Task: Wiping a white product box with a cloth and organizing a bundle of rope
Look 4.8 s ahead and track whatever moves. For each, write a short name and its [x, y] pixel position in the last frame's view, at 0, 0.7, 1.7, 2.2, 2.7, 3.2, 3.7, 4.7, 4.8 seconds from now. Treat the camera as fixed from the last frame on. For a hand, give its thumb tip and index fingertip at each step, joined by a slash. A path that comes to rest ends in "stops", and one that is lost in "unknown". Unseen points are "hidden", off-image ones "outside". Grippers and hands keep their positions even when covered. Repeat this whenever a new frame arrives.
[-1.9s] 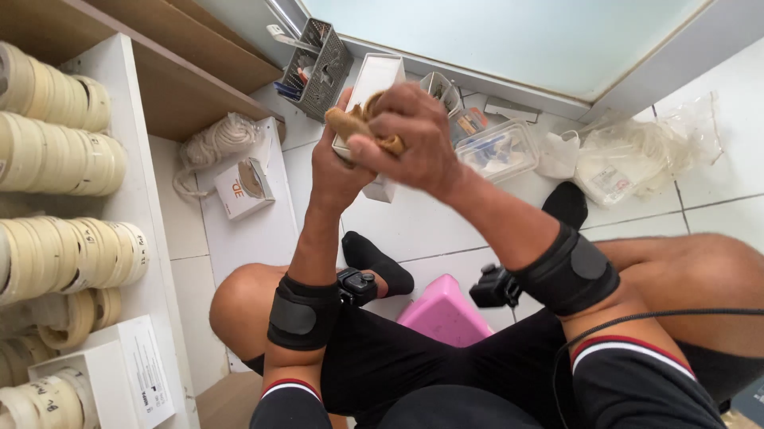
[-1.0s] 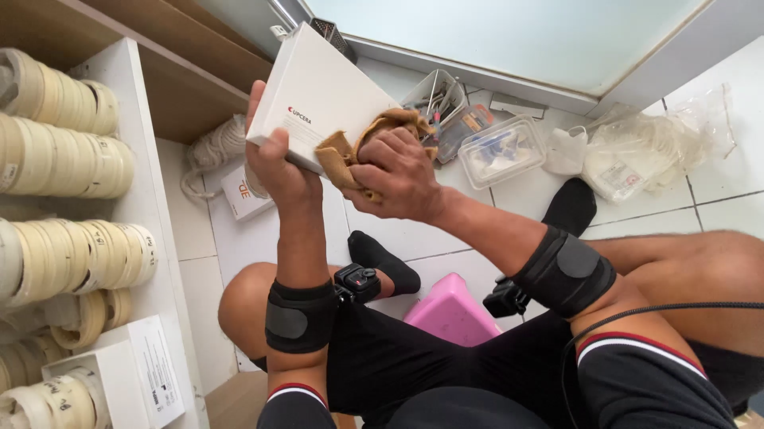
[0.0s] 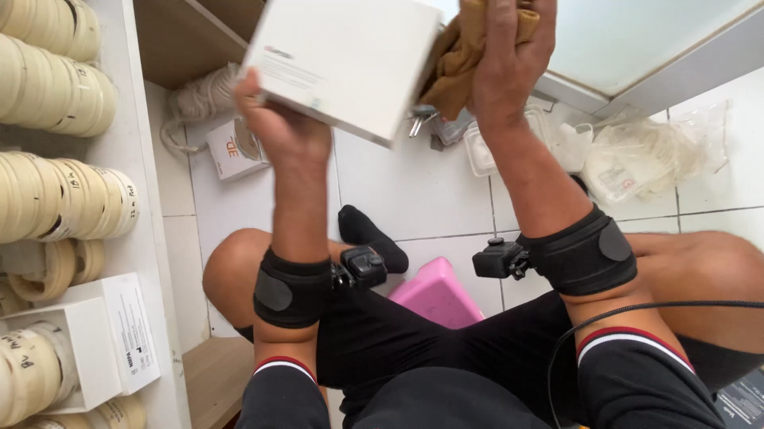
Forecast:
white product box: [343, 62] [389, 52] [475, 55] [345, 93] [282, 112] [218, 193] [227, 198] [227, 239] [236, 241]
brown cloth: [463, 57] [419, 91] [568, 21] [539, 30] [563, 77] [511, 99] [498, 105] [481, 117] [483, 118]
left hand: [250, 79]/[268, 39] [369, 108]/[339, 40] [426, 123]/[408, 58] unknown
right hand: [489, 10]/[491, 6] [410, 79]/[434, 67] outside outside [638, 28]/[593, 30] [557, 58]/[517, 67] [528, 64]/[504, 75] [506, 77]/[487, 81] [507, 77]/[489, 79]

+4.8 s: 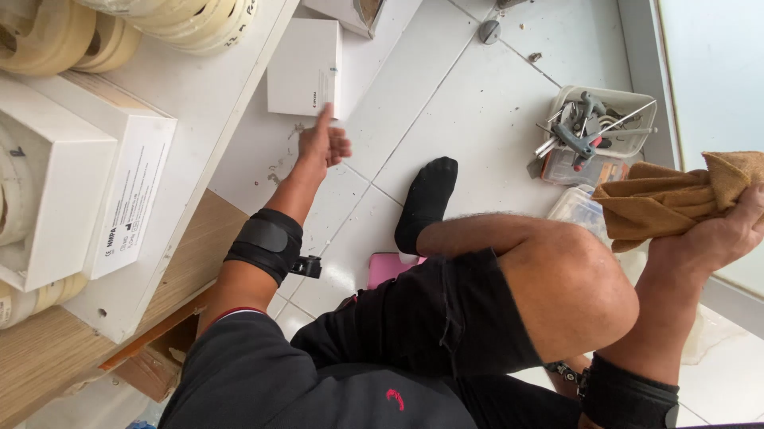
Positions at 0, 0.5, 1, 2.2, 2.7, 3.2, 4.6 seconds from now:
white product box: [304, 68] [304, 68] [304, 68] [305, 76] outside outside outside
brown cloth: [674, 198] [664, 193] [658, 193] [680, 197] [678, 190] [682, 188] [723, 174]
small open carton with orange logo: [356, 14] [353, 12] hidden [313, 31] outside outside outside
left hand: [327, 104]/[337, 129] [360, 28]/outside unknown
right hand: [757, 195]/[734, 174] [743, 193]/[710, 176] [733, 190]/[706, 173] outside/[733, 177] [762, 183]/[728, 173] outside/[740, 175] outside/[752, 134]

